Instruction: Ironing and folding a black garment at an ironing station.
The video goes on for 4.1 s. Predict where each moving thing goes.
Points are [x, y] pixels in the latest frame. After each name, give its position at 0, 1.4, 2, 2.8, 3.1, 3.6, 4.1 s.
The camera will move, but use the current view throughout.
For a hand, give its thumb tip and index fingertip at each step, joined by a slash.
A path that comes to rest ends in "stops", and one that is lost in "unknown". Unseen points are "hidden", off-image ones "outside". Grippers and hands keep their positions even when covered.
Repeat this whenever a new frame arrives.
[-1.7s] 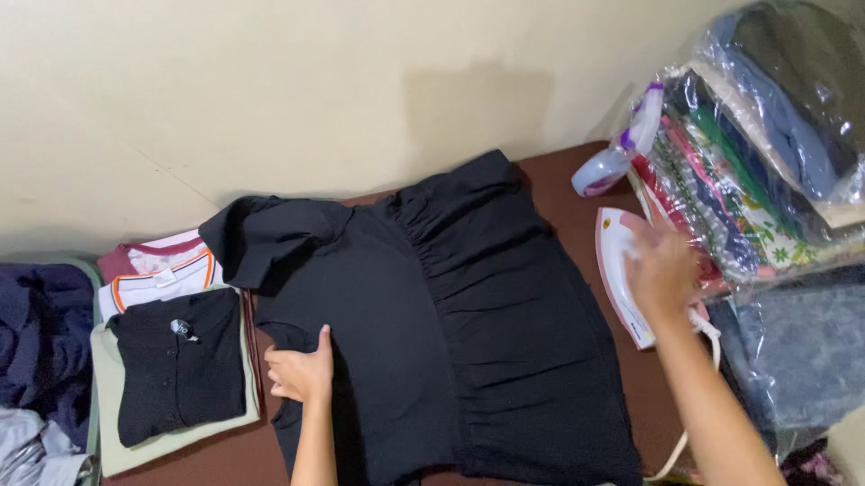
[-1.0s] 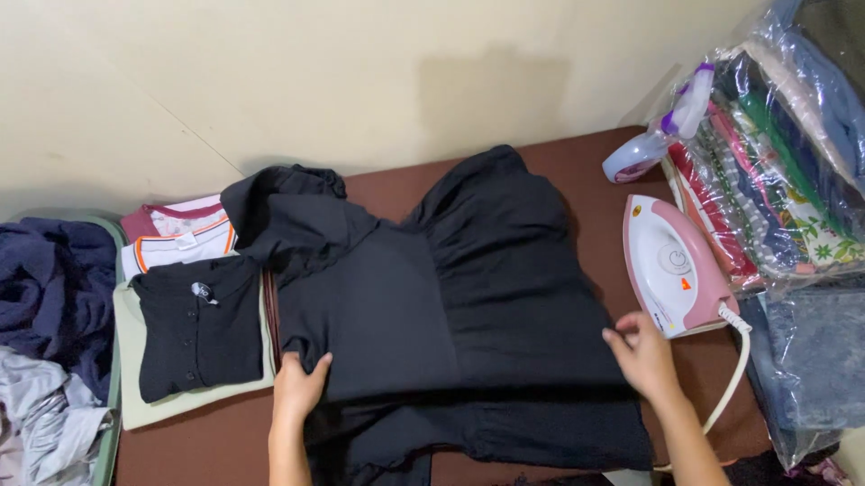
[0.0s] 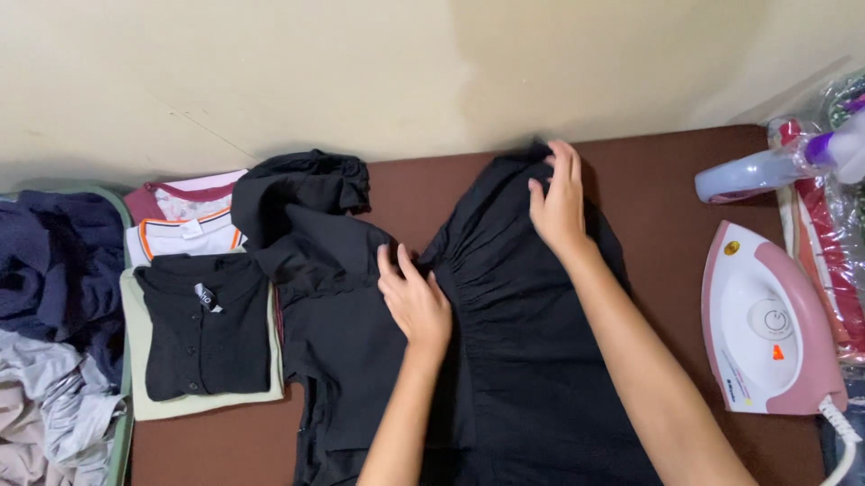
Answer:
black dress with gathered skirt: [462, 337] [464, 367] stops
pink and white iron: [768, 324] [758, 322] [607, 398] [651, 394] [552, 382] [706, 411] [549, 346]
left hand: [437, 273]/[414, 250] [484, 367]/[463, 322] [461, 358]/[451, 321] [435, 357]/[424, 321] [429, 352]/[420, 316] [429, 351]/[419, 316] [400, 340]/[392, 307]
right hand: [533, 181]/[548, 142] [737, 288]/[804, 279] [569, 426]/[594, 378] [605, 407]/[635, 376] [507, 378]/[536, 372] [690, 374]/[699, 382] [503, 346]/[526, 331]

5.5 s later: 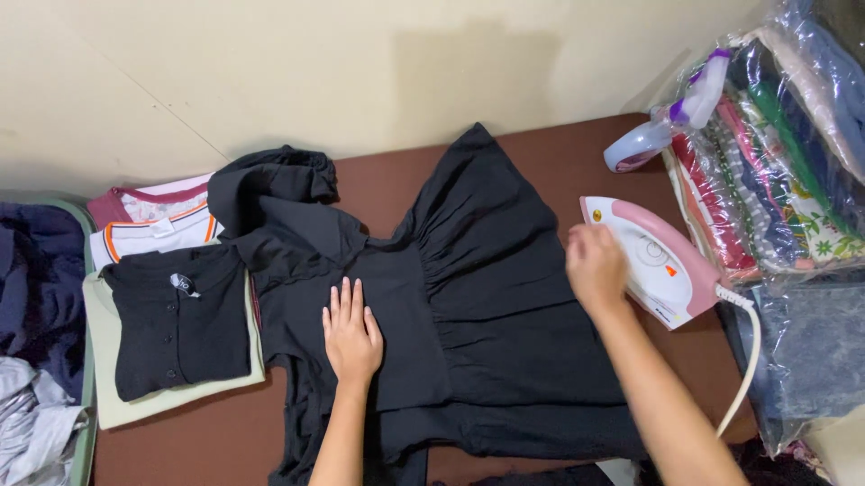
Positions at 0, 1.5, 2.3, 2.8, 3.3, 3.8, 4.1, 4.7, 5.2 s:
pink and white iron: [653, 261] [510, 291] [519, 288] [520, 290] [560, 297] [656, 291] stops
left hand: [365, 309]/[356, 282] [362, 307]/[352, 279] [361, 310]/[350, 282] [363, 308]/[353, 279] [362, 308]/[353, 280] [364, 311]/[354, 281] [362, 312]/[352, 284] [372, 317]/[355, 292] [493, 368]/[478, 344]
right hand: [574, 241]/[575, 234] [467, 300]/[490, 279] [480, 301]/[503, 278] [477, 299]/[501, 276] [512, 292]/[537, 279] [639, 239]/[669, 258] [554, 273]/[579, 262] [579, 339]/[597, 318] [499, 202]/[524, 183]

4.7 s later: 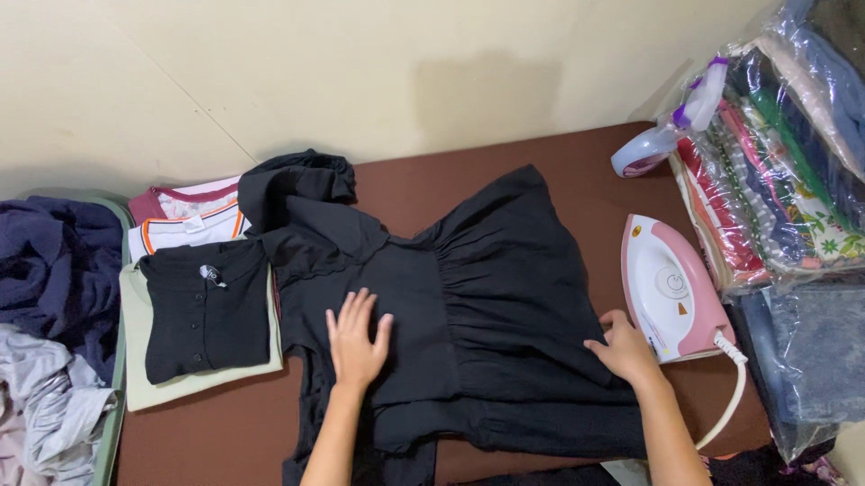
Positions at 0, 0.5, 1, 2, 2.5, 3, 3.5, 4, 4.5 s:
pink and white iron: [673, 289] [673, 289] [673, 289] [673, 289] [673, 289] [673, 289] [587, 274] [545, 296] [536, 294]
left hand: [385, 316]/[369, 292] [501, 368]/[487, 345] [438, 268]/[418, 238] [494, 329]/[459, 259] [493, 328]/[459, 259] [490, 331]/[459, 260] [440, 310]/[428, 279] [406, 305]/[388, 315] [398, 309]/[392, 311]
right hand: [587, 345]/[605, 325] [509, 211]/[533, 193] [535, 196]/[553, 197] [558, 321]/[592, 271] [569, 310]/[581, 296] [593, 303]/[606, 288] [586, 258]/[600, 261] [528, 309]/[539, 293] [508, 304]/[529, 281]

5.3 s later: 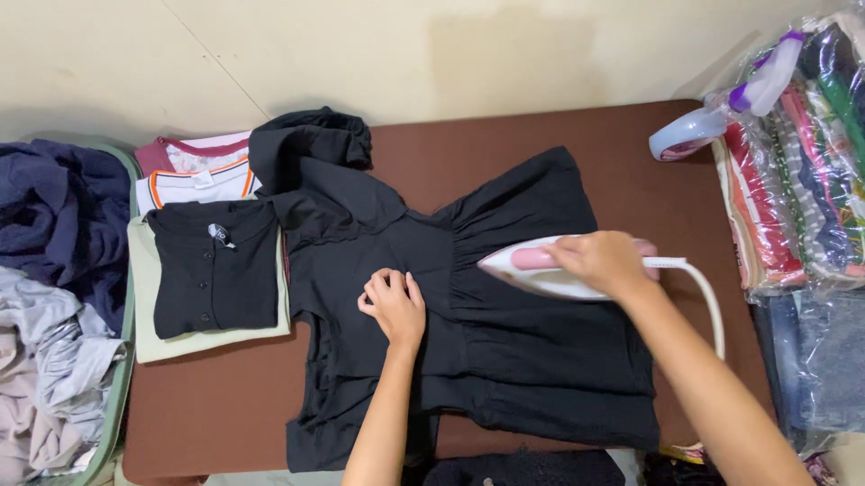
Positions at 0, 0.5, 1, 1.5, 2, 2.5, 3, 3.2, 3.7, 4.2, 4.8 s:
pink and white iron: [568, 267] [618, 246] [581, 229] [568, 229] [618, 277] [601, 232] [542, 204] [579, 197] [595, 200] [563, 198] [557, 200]
left hand: [408, 276]/[403, 279] [417, 248]/[397, 255] [402, 247]/[399, 249] [400, 245]/[397, 249] [401, 245]/[397, 249] [439, 253]/[425, 238] [443, 253]/[426, 220] stops
right hand: [549, 252]/[553, 249] [616, 207]/[627, 212] [559, 215]/[576, 210] [542, 218]/[558, 213] [605, 270]/[617, 259] [596, 204]/[608, 204] [514, 189]/[534, 185] [554, 177]/[569, 175] [575, 159]/[591, 166] [535, 173]/[554, 174] [528, 173]/[547, 173]

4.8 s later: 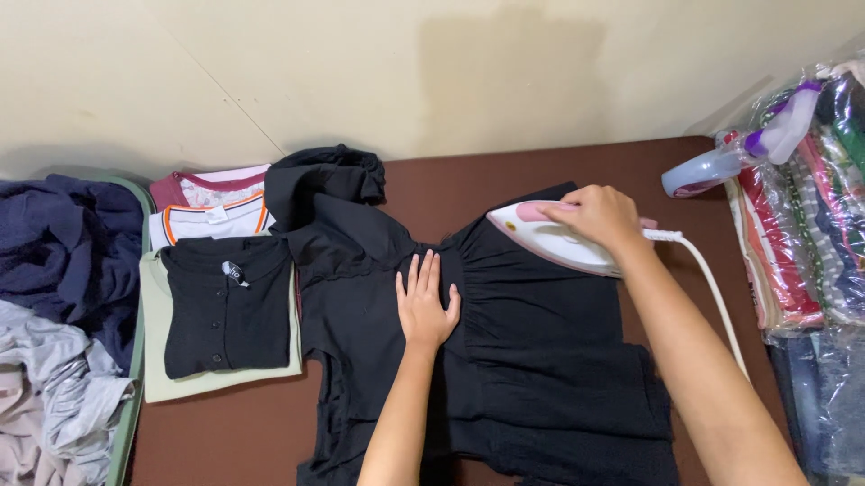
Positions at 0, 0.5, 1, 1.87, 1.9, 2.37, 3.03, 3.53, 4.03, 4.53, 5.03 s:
black dress with gathered skirt: [466, 337] [466, 337] [466, 337] [466, 337] [466, 337] [466, 337] [456, 338] [478, 231] outside [475, 257] [461, 258]
pink and white iron: [568, 236] [605, 245] [545, 252] [650, 268] [652, 270] [707, 345] [716, 342] stops
left hand: [450, 287]/[433, 255] [450, 286]/[433, 254] [450, 286]/[433, 254] [449, 286]/[432, 254] [449, 286]/[432, 254] [385, 294]/[365, 275] [320, 286]/[305, 275] [254, 56]/[275, 48] outside [343, 365]/[329, 350] [322, 298]/[324, 288]
right hand: [540, 211]/[557, 209] [591, 204]/[609, 215] [515, 236]/[534, 231] [645, 216]/[660, 231] [649, 218]/[665, 233] [713, 296]/[726, 318] [567, 242]/[585, 230] outside unknown

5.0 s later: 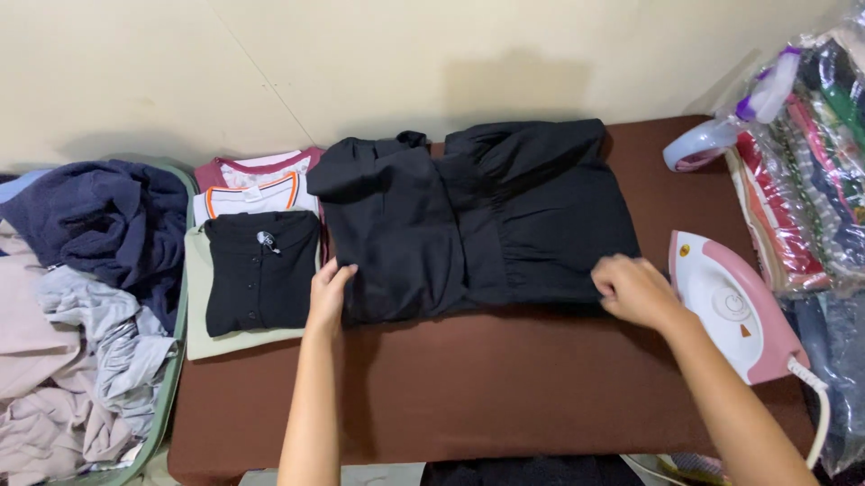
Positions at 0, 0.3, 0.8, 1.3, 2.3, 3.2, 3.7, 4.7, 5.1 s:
black dress with gathered skirt: [480, 227] [474, 239] [485, 246] [491, 257] [492, 251] [512, 270] [508, 244] [486, 236] [486, 236]
left hand: [351, 266]/[353, 259] [350, 295]/[355, 299] [322, 313]/[342, 306] [389, 354]/[381, 359] [376, 311]/[337, 300] [380, 173]/[365, 186] [374, 153]/[320, 148] [420, 233]/[405, 203] [501, 258]/[499, 224]
right hand: [609, 307]/[614, 297] [482, 241]/[484, 229] [447, 346]/[434, 327] [468, 410]/[451, 383] [601, 286]/[644, 273] [561, 154]/[578, 157] [611, 124]/[622, 118] [624, 232]/[634, 218] [613, 226]/[635, 226]

